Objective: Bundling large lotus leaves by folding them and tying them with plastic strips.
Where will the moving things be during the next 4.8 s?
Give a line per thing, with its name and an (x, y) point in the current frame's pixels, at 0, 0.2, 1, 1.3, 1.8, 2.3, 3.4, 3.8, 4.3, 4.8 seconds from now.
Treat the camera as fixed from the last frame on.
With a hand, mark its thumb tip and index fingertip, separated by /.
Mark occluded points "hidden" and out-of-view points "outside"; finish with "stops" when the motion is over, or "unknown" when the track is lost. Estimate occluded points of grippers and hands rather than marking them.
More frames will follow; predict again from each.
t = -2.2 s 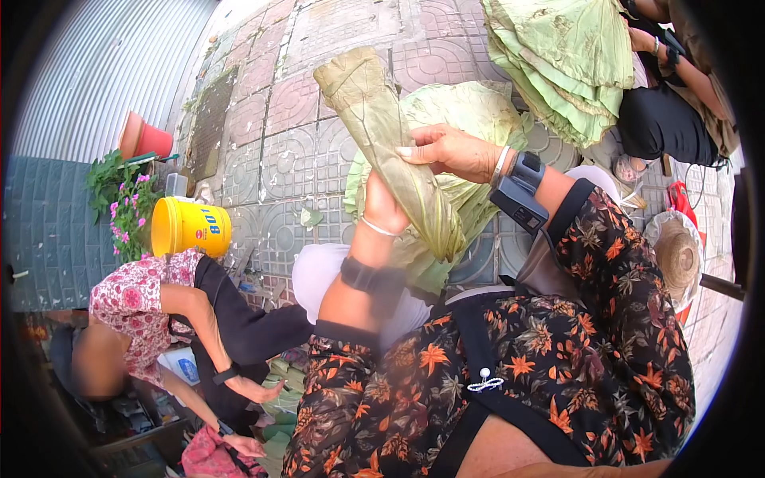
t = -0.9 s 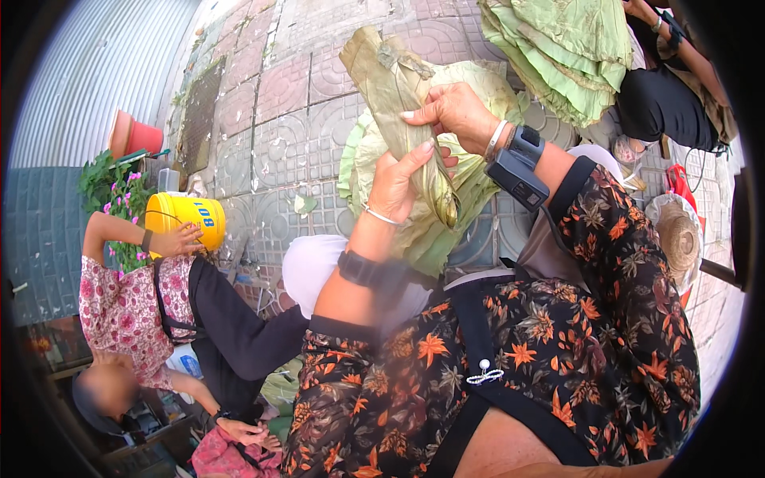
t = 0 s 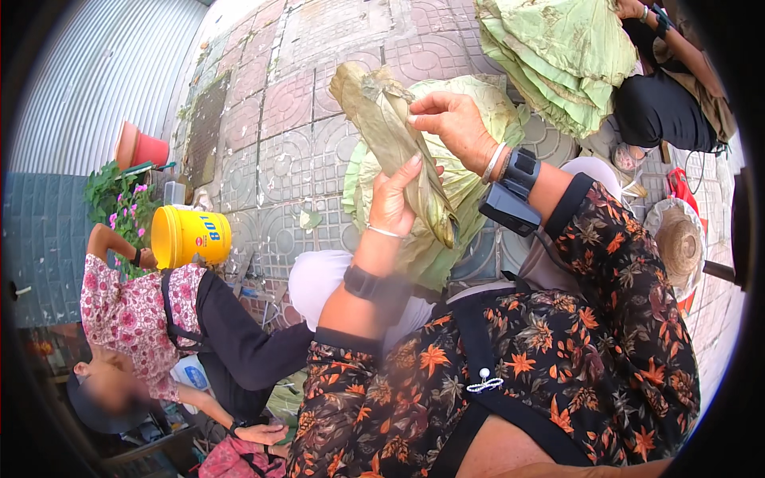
folded olive-brown lotus leaf bundle: (399, 148) (399, 148) (404, 158) (405, 160) (414, 166) (417, 174) (407, 176) (403, 173) (357, 161) (361, 158)
left hand: (415, 159)/(420, 148) (418, 160)/(421, 149) (434, 169)/(427, 153) (431, 176)/(424, 161) (433, 188)/(429, 169) (440, 191)/(437, 170) (429, 201)/(419, 180) (424, 195)/(425, 177) (392, 167)/(377, 150) (380, 158)/(377, 143)
right hand: (414, 121)/(413, 113) (416, 125)/(411, 113) (406, 142)/(399, 130) (411, 121)/(410, 107) (438, 69)/(433, 74) (422, 106)/(430, 101) (421, 113)/(437, 121) (452, 70)/(450, 49) (400, 209)/(402, 187) (402, 207)/(400, 200)

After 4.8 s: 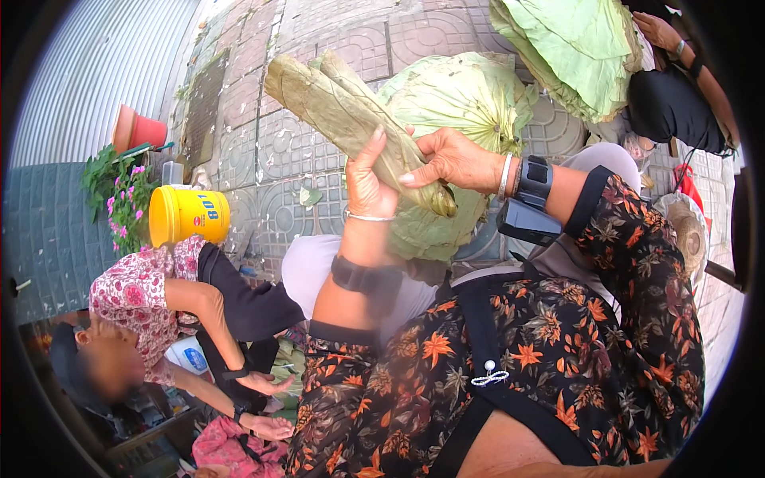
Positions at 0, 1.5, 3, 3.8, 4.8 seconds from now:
folded olive-brown lotus leaf bundle: (362, 131) (397, 121) (405, 132) (439, 120) (461, 110)
white plastic strip: hidden hidden hidden (623, 227) (529, 88)
left hand: (382, 131)/(379, 116) (422, 129)/(428, 119) (400, 132)/(414, 135) (429, 128)/(442, 135) (472, 122)/(487, 99)
right hand: (405, 184)/(403, 176) (430, 183)/(428, 164) (617, 262)/(616, 260) (609, 237)/(609, 236) (544, 93)/(542, 96)

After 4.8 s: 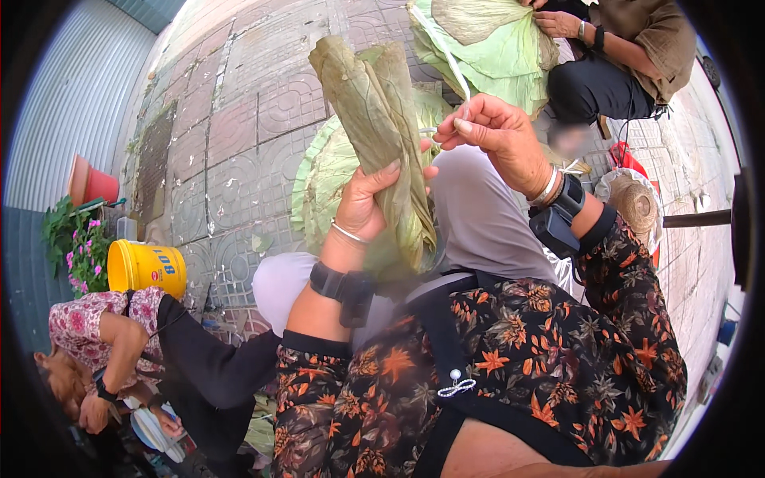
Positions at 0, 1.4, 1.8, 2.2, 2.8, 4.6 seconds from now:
folded olive-brown lotus leaf bundle: (385, 149) (427, 180) (423, 179) (421, 179) (422, 165) (442, 163)
white plastic strip: (447, 119) (388, 146) (399, 145) (406, 153) (406, 147) (421, 146)
left hand: (396, 160)/(410, 135) (412, 173)/(387, 149) (399, 161)/(404, 149) (394, 171)/(349, 141) (401, 164)/(405, 169) (410, 151)/(413, 130)
right hand: (462, 121)/(461, 125) (408, 152)/(407, 152) (407, 161)/(402, 158) (409, 145)/(418, 161) (401, 140)/(409, 154) (425, 140)/(410, 130)

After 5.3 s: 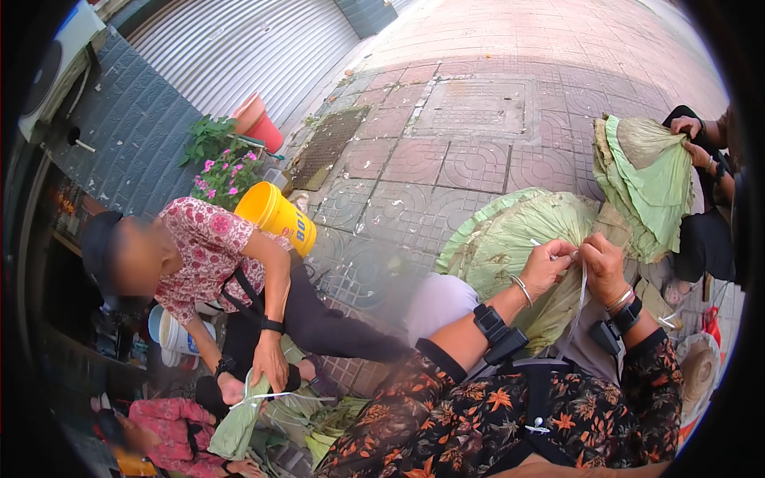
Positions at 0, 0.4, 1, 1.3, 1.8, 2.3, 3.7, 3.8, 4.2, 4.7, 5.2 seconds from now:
folded olive-brown lotus leaf bundle: (586, 272) (583, 271) (584, 275) (572, 283) (574, 292) stops
white plastic strip: (580, 253) (580, 251) (577, 257) (572, 249) (580, 251) (580, 255) (579, 272) (580, 272) (576, 250) stops
left hand: (571, 256)/(575, 252) (566, 253)/(573, 244) (569, 256)/(576, 248) (567, 249)/(569, 240) (568, 251)/(571, 247) (565, 246)/(567, 252) (557, 251)/(557, 250) (558, 251)/(557, 249) (562, 250)/(562, 251) (568, 249)/(568, 242) (569, 250)/(571, 245)
right hand: (581, 257)/(585, 255) (580, 254)/(584, 253) (580, 257)/(583, 253) (577, 248)/(580, 244) (577, 253)/(584, 248) (579, 252)/(583, 247) (580, 283)/(592, 278) (580, 281)/(592, 277) (575, 248)/(578, 262) (577, 253)/(580, 254) (571, 260)/(574, 262)

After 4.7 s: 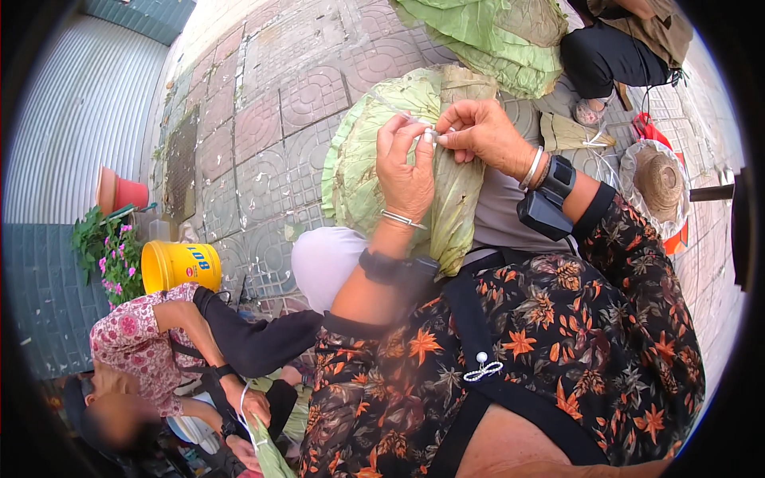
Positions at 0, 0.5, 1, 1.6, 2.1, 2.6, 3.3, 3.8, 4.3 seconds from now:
folded olive-brown lotus leaf bundle: (459, 170) (462, 170) (464, 169) (481, 164) (483, 161) (481, 159) (466, 166) stops
white plastic strip: (438, 136) (431, 134) (424, 135) (440, 129) (441, 121) (454, 109) (457, 122) (461, 128) (452, 139)
left hand: (427, 136)/(424, 128) (428, 136)/(427, 130) (407, 133)/(405, 125) (417, 122)/(415, 113) (425, 108)/(421, 103) (401, 115)/(400, 96) (444, 131)/(441, 128) (446, 142)/(448, 113) (440, 135)/(445, 114)
right hand: (440, 135)/(446, 133) (439, 144)/(445, 145) (438, 147)/(445, 146) (456, 140)/(462, 138) (459, 137)/(464, 136) (458, 126)/(466, 128) (456, 116)/(455, 118) (461, 136)/(458, 132) (458, 132)/(451, 120)

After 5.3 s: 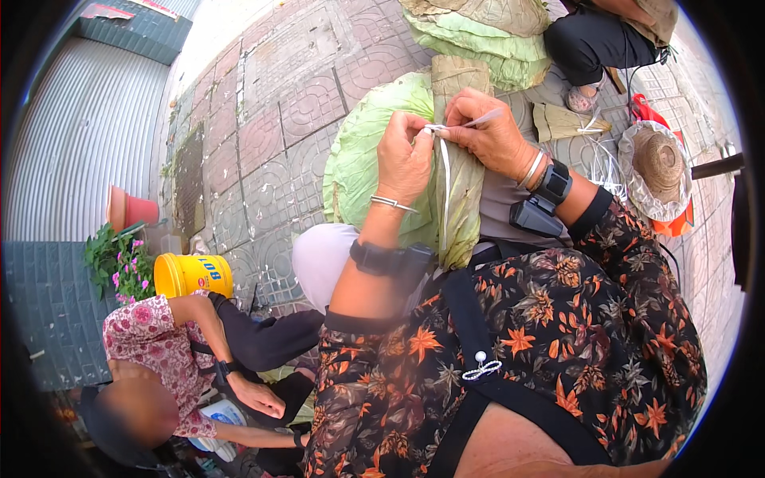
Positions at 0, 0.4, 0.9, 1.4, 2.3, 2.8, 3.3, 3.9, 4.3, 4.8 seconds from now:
folded olive-brown lotus leaf bundle: (458, 161) (457, 163) (456, 163) (403, 129) (360, 163) (342, 165) (356, 143) (385, 44) (424, 44) (454, 64)
white plastic strip: (440, 131) (441, 138) (444, 141) (401, 119) (360, 165) (342, 165) (340, 146) (375, 40) (408, 39) (437, 60)
left hand: (427, 131)/(423, 126) (414, 129)/(412, 124) (433, 132)/(427, 149) (396, 130)/(403, 130) (326, 151)/(344, 137) (300, 169)/(316, 147) (303, 162)/(315, 140) (337, 168)/(345, 163) (335, 166)/(347, 161) (350, 165)/(357, 162)
right hand: (448, 128)/(459, 126) (450, 150)/(467, 142) (456, 153)/(470, 146) (440, 159)/(441, 114) (431, 209)/(420, 171) (415, 178)/(407, 153) (412, 135)/(425, 123) (435, 55)/(449, 74) (457, 52)/(472, 67) (490, 69)/(502, 77)

